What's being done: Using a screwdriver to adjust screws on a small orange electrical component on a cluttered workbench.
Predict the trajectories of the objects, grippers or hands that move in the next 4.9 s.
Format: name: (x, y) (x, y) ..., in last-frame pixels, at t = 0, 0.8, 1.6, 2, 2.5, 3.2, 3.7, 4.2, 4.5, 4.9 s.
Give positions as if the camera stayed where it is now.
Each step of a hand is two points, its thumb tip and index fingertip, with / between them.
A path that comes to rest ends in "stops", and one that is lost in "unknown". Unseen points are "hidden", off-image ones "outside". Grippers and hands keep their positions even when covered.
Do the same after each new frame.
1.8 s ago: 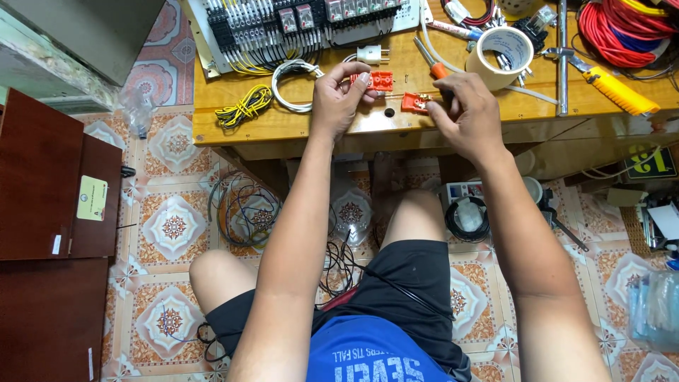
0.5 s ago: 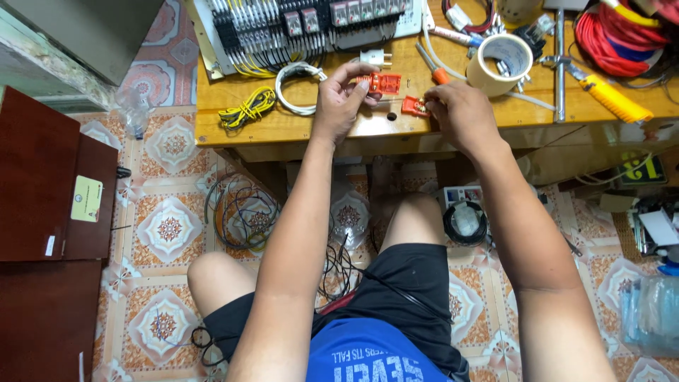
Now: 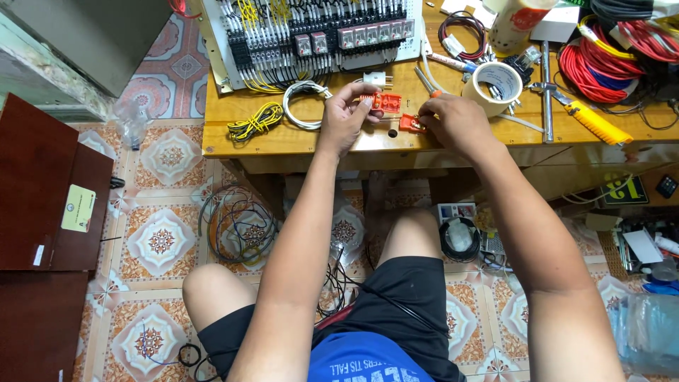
right hand: (422, 119)/(422, 115) (405, 106)/(407, 102) (401, 107)/(400, 100) (398, 97)/(396, 94) (435, 94)/(432, 88) (423, 125)/(421, 118) (424, 115)/(428, 107) (394, 105)/(400, 98) (395, 107)/(399, 102) (397, 109)/(396, 102)

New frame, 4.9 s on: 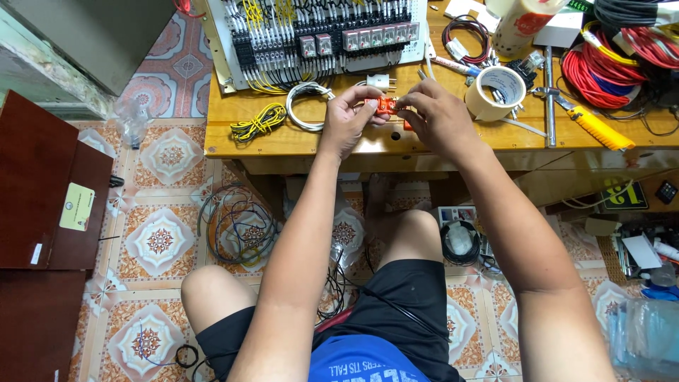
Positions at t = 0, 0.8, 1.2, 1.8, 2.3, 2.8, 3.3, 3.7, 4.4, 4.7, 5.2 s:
orange socket cover half: (408, 125) (408, 125) (419, 125) (432, 89) (429, 89) (430, 94) (427, 98) (429, 91) (388, 105) stops
right hand: (401, 112)/(401, 106) (429, 127)/(427, 104) (420, 135)/(421, 117) (444, 82)/(427, 86) (442, 82)/(425, 75) (436, 97)/(432, 81) (432, 101)/(438, 100) (428, 97)/(435, 90) (393, 108)/(391, 92) (393, 109)/(393, 93) (389, 116)/(391, 94)

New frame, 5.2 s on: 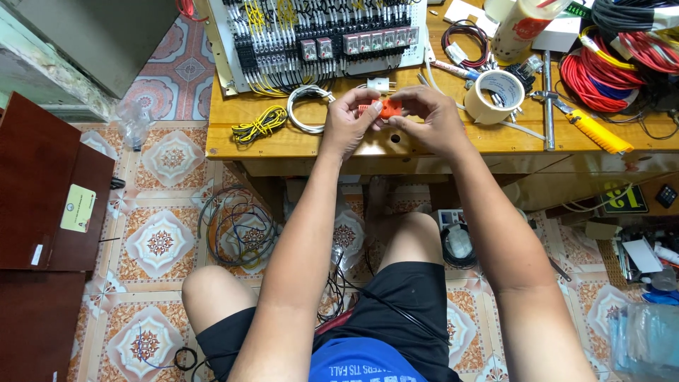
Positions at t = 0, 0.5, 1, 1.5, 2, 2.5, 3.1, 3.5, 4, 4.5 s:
orange socket body with ribbed neck: (384, 110) (389, 108) (393, 113) (395, 111) (396, 114) (384, 104) (374, 96) (375, 98) stops
orange socket cover half: (390, 108) (394, 106) (398, 111) (401, 109) (402, 112) (387, 101) (378, 93) (378, 95) stops
left hand: (382, 103)/(379, 94) (387, 106)/(382, 95) (386, 115)/(383, 104) (384, 110)/(380, 104) (397, 116)/(389, 98) (389, 115)/(387, 101) (375, 100)/(372, 87) (378, 104)/(375, 88) (380, 109)/(376, 94) (386, 111)/(381, 95)
right hand: (390, 118)/(392, 96) (395, 111)/(395, 98) (391, 120)/(395, 102) (395, 117)/(398, 101) (393, 122)/(398, 105) (435, 92)/(429, 87) (407, 109)/(409, 104) (405, 102)/(408, 97) (385, 100)/(389, 96) (385, 104)/(391, 95)

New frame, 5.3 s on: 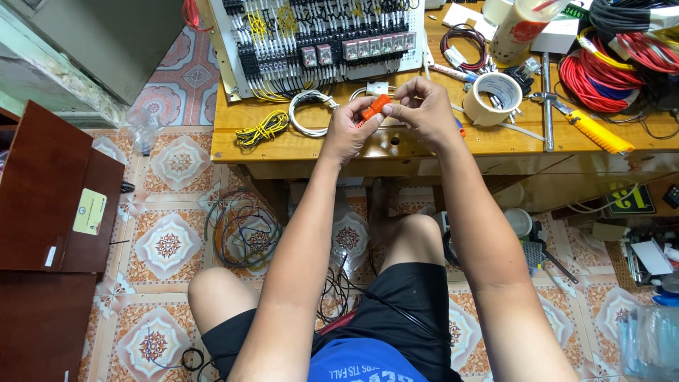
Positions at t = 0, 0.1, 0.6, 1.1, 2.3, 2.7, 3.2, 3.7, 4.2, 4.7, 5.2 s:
screwdriver with orange and blue handle: (456, 121) (453, 119) (440, 109) (450, 112) (439, 132) (426, 137) (435, 139) (429, 137) (426, 138) (429, 142) (432, 159)
right hand: (384, 107)/(396, 97) (384, 109)/(397, 99) (437, 131)/(449, 112) (447, 121)/(456, 108) (445, 126)/(451, 121) (435, 129)/(442, 126) (432, 130)/(435, 128) (436, 121)/(449, 110) (433, 128)/(452, 106) (437, 128)/(450, 119) (427, 151)/(433, 145)

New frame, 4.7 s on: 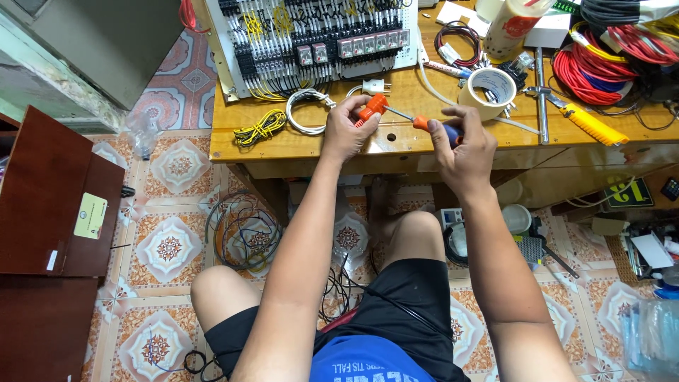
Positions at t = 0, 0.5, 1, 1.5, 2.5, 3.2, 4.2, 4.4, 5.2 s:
orange socket body with ribbed neck: (373, 106) (376, 108) (382, 143) (396, 201) (369, 186) (382, 122) (364, 102) stops
orange socket cover half: (377, 103) (379, 105) (387, 138) (399, 199) (373, 182) (385, 119) (367, 99) stops
screwdriver with orange and blue handle: (421, 123) (436, 143) (449, 173) (424, 205) (425, 213) (536, 137) (456, 78) (441, 83) (415, 99)
left hand: (380, 119)/(373, 103) (382, 117)/(375, 100) (385, 152)/(383, 132) (395, 204)/(397, 204) (381, 191)/(371, 172) (392, 124)/(383, 117) (374, 106)/(369, 101) (372, 105)/(369, 101) (362, 101)/(367, 91)
right hand: (433, 121)/(446, 112) (424, 144)/(430, 139) (417, 187)/(423, 174) (412, 211)/(415, 199) (403, 225)/(411, 212) (429, 153)/(432, 143) (446, 125)/(441, 123) (432, 122)/(431, 119) (392, 83)/(390, 80)

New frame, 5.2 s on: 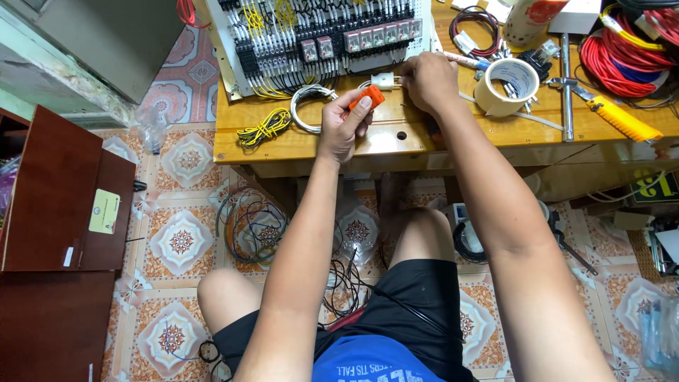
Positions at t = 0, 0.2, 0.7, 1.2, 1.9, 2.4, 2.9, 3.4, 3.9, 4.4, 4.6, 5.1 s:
screwdriver with orange and blue handle: (433, 128) (433, 128) (433, 128) (433, 128) (433, 128) (433, 128) (433, 128) (433, 128) (433, 128) (433, 116) (434, 114) (448, 114)
left hand: (367, 100)/(373, 88) (368, 100)/(372, 87) (351, 95)/(365, 85) (358, 95)/(366, 84) (360, 96)/(365, 83) (363, 95)/(370, 83) (361, 91)/(366, 80) (358, 91)/(363, 80) (368, 100)/(369, 84) (366, 93)/(360, 81) (367, 95)/(360, 84) (367, 96)/(358, 87)
right hand: (401, 77)/(399, 73) (403, 74)/(411, 74) (422, 70)/(427, 74) (434, 71)/(434, 73) (416, 64)/(432, 74) (379, 80)/(378, 86) (375, 85)/(370, 84) (372, 92)/(367, 83) (371, 94)/(372, 86) (415, 113)/(427, 108) (430, 115)/(439, 103) (475, 115)/(475, 107)

